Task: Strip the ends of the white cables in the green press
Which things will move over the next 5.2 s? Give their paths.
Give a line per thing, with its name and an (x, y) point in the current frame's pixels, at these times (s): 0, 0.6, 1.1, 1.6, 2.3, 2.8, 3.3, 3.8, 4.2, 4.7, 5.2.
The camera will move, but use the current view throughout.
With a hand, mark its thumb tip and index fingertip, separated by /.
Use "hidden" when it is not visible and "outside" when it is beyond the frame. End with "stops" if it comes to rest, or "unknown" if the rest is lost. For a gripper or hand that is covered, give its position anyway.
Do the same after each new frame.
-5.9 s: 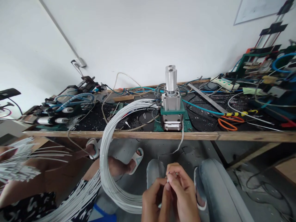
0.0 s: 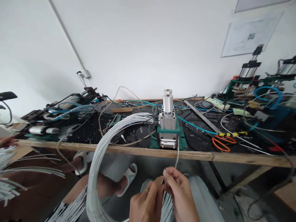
single white cable: (162, 183) (114, 202) (121, 193) (125, 219) outside (161, 206) (128, 187) (140, 175) (136, 176) (127, 180) (126, 182)
left hand: (160, 187)/(163, 179) (159, 160)/(162, 165) (163, 154)/(164, 156) (161, 193)/(160, 201) outside (159, 202)/(163, 209) (163, 155)/(163, 158) (165, 150)/(164, 153) stops
right hand: (164, 171)/(164, 178) (223, 149)/(221, 146) (225, 147)/(223, 143) outside (165, 219)/outside (166, 199)/(161, 203) (237, 158)/(235, 154) (231, 152)/(230, 146) (231, 153)/(229, 148) stops

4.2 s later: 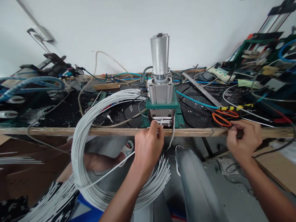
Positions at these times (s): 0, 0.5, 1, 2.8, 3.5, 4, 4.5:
bundle of white cables: (78, 160) (78, 160) (78, 160) (78, 160) (78, 160) (70, 178) (52, 192)
single white cable: (105, 175) (89, 184) (88, 186) hidden outside outside outside
right hand: (232, 127)/(230, 123) (233, 129)/(229, 124) (233, 128)/(229, 123) (162, 192)/(161, 203) (168, 194)/(170, 201) (156, 178)/(156, 179) (166, 217)/(144, 187)

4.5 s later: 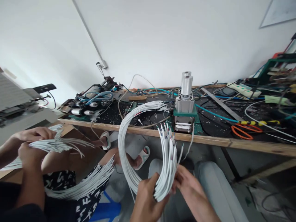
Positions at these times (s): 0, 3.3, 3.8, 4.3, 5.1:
bundle of white cables: (123, 154) (111, 162) (7, 104) hidden (113, 113)
left hand: (168, 190)/(167, 189) (119, 141)/(115, 144) unknown
right hand: (189, 182)/(172, 167) (176, 181)/(175, 182) (194, 155)/(191, 159) unknown

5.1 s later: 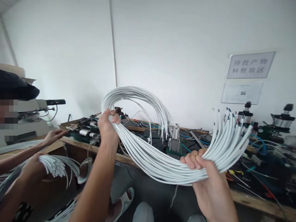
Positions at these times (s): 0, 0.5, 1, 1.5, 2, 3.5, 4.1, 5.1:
bundle of white cables: (129, 143) (133, 166) (133, 190) (127, 197) (129, 192) (119, 183) (122, 172) (122, 168)
single white cable: hidden hidden hidden outside outside hidden (175, 219) (174, 200)
left hand: (108, 109)/(108, 112) (121, 137)/(123, 138) (124, 156)/(128, 159) outside outside outside (171, 210)/(169, 218) (172, 209)/(170, 214)
right hand: (194, 156)/(202, 163) (168, 178)/(172, 186) (175, 216)/outside (174, 214)/outside (173, 211)/(175, 214) unknown

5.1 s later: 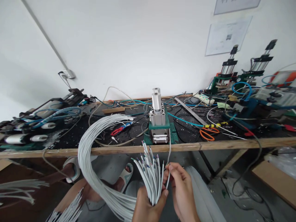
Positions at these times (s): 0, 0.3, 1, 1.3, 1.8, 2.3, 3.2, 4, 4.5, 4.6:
bundle of white cables: (88, 173) (88, 171) (90, 169) (90, 169) (89, 168) (90, 167) (90, 167) (90, 166) (91, 163) (91, 161)
single white cable: (168, 181) (167, 180) (167, 181) (167, 181) (166, 180) (164, 178) (165, 180) (165, 178) (163, 160) (162, 158)
left hand: (166, 189)/(166, 192) (167, 188)/(166, 176) (167, 188)/(166, 174) (167, 188)/(166, 174) (166, 188)/(165, 175) (164, 186)/(164, 179) (163, 188)/(166, 185) (162, 186)/(164, 175) (161, 168)/(161, 167) (161, 164)/(161, 163)
right hand: (170, 166)/(167, 171) (169, 165)/(164, 169) (167, 165)/(165, 172) (168, 165)/(166, 173) (167, 165)/(164, 172) (164, 163)/(162, 167) (167, 164)/(169, 171) (166, 163)/(167, 169) (164, 146)/(165, 152) (164, 145)/(164, 149)

